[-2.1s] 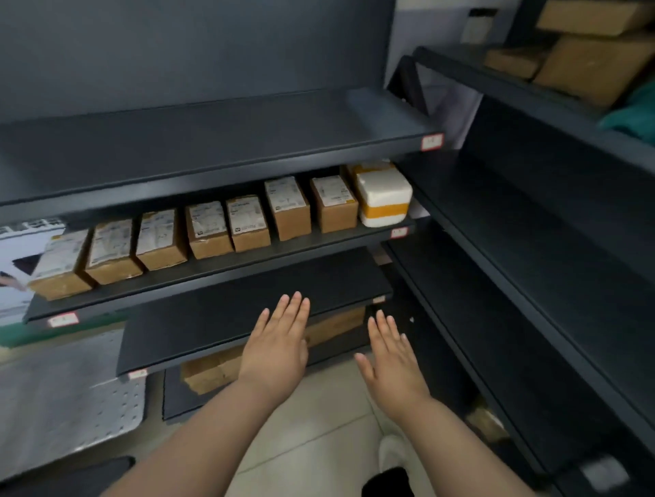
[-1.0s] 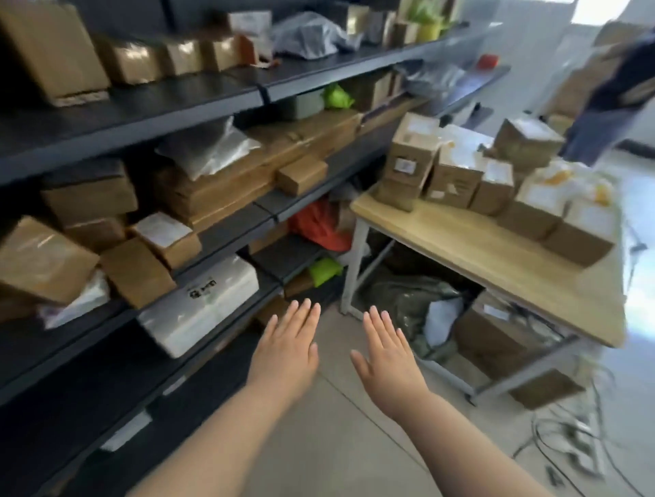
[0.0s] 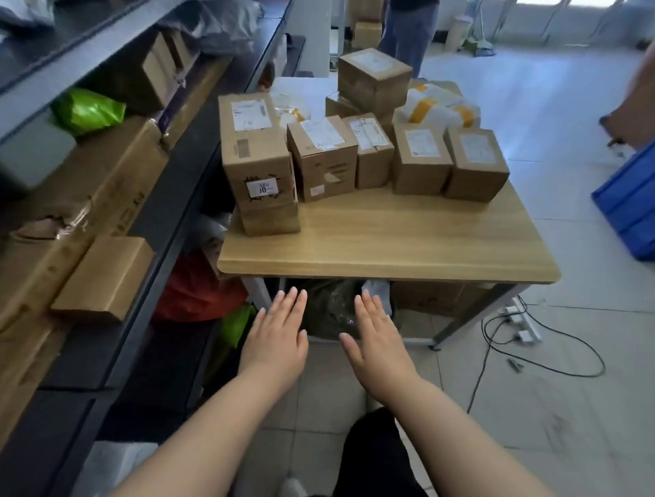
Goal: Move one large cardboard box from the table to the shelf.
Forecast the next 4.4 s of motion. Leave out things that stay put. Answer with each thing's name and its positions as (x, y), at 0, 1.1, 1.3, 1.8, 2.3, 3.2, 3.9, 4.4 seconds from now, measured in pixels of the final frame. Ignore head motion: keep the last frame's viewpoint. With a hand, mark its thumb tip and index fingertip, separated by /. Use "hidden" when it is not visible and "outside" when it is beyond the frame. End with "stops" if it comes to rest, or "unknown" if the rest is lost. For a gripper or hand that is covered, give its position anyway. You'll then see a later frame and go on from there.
long cardboard box marked 1-8: (255, 149) (256, 132) (254, 134) (260, 85) (270, 60) hidden hidden hidden
left hand: (303, 319)/(298, 278) (228, 126)/(223, 128) (235, 129)/(236, 125) (244, 90)/(232, 94) (251, 80)/(235, 89) unknown
right hand: (340, 329)/(357, 290) (275, 132)/(287, 115) (265, 125)/(274, 135) (286, 98)/(279, 91) (304, 69)/(277, 70) unknown

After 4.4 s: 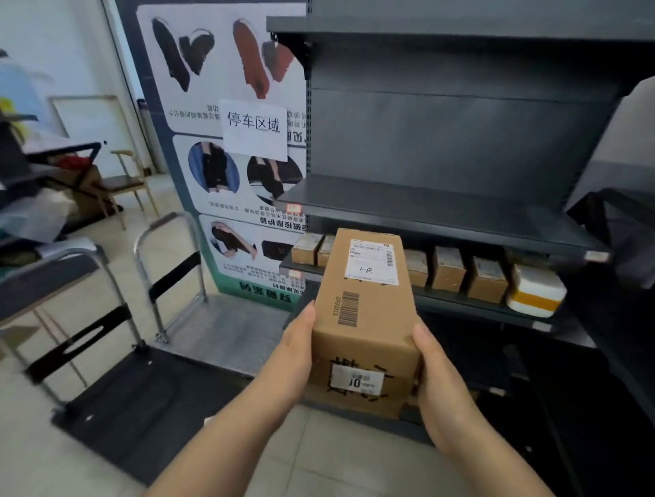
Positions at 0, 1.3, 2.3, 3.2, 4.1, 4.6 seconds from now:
long cardboard box marked 1-8: (363, 320) (282, 325) (292, 295) (292, 295) hidden hidden
left hand: (311, 305)/(327, 314) (270, 348)/(277, 335) (282, 356)/(277, 344) (294, 327)/(297, 315) (318, 265)/(331, 247) outside
right hand: (411, 316)/(397, 300) (301, 355)/(298, 339) (304, 360)/(311, 344) (304, 328)/(309, 314) (344, 299)/(367, 278) outside

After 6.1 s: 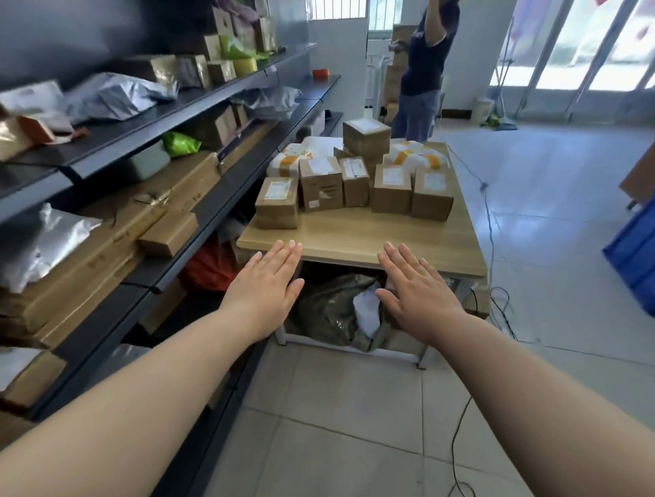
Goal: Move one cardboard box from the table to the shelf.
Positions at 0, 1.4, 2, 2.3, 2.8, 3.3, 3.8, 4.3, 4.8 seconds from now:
small cardboard box marked 1-6: (432, 194) (432, 194) (432, 194) (431, 190) (431, 202) (430, 217) (438, 213) (388, 181) (238, 196)
left hand: (301, 272)/(297, 237) (333, 183)/(334, 172) (409, 180)/(409, 173) (420, 188)/(419, 181) (418, 199)/(419, 192) (414, 201)/(407, 198) (429, 198)/(426, 200) (374, 180)/(372, 174) (231, 206)/(197, 195)
right hand: (378, 284)/(380, 246) (375, 183)/(381, 169) (437, 180)/(443, 171) (438, 192)/(443, 185) (441, 204)/(443, 196) (453, 201)/(458, 197) (446, 207)/(458, 207) (404, 181)/(412, 171) (272, 209)/(265, 181)

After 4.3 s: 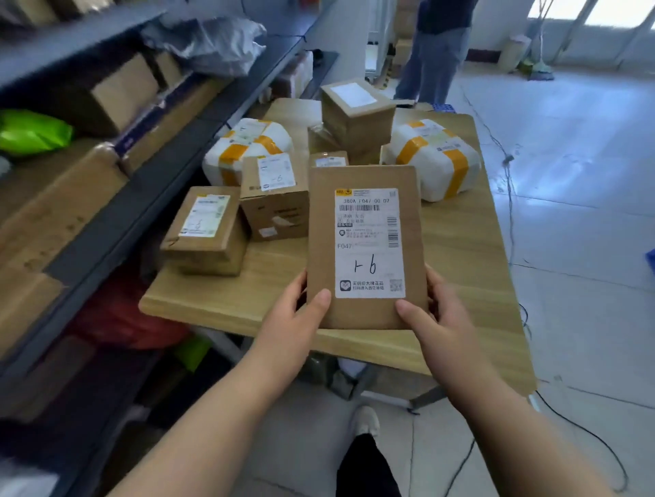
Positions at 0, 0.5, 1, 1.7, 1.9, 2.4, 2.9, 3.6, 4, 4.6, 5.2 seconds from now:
small cardboard box marked 1-6: (366, 247) outside hidden hidden hidden hidden hidden hidden hidden hidden hidden
left hand: (327, 288)/(327, 263) outside unknown
right hand: (393, 300)/(413, 256) outside outside unknown

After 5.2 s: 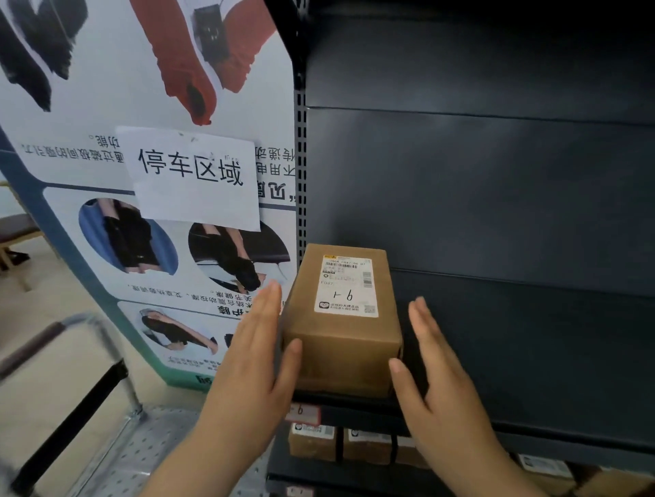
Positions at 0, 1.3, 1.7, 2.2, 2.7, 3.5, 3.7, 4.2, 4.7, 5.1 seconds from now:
left hand: (305, 337)/(277, 273) (412, 386)/(420, 328) outside unknown
right hand: (383, 355)/(416, 295) (422, 402)/(467, 354) outside unknown

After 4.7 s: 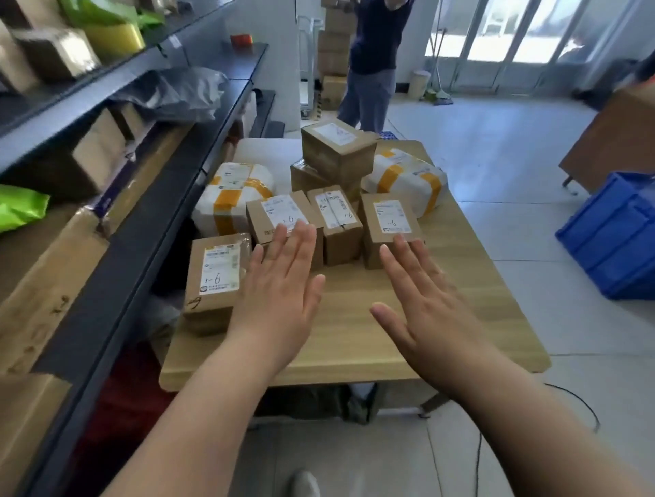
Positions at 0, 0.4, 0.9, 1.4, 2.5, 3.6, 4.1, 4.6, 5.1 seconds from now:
small cardboard box marked 1-6: (390, 226) (390, 226) (390, 226) (387, 227) (396, 264) (228, 293) hidden hidden hidden
left hand: (322, 267)/(304, 216) (359, 244)/(354, 206) (410, 233)/(406, 211) (404, 242)/(395, 224) (398, 265)/(376, 254) (268, 382)/(206, 342) unknown
right hand: (377, 306)/(386, 239) (394, 262)/(405, 221) (427, 234)/(430, 209) (404, 240)/(401, 223) (430, 266)/(435, 247) (308, 324)/(295, 253) unknown

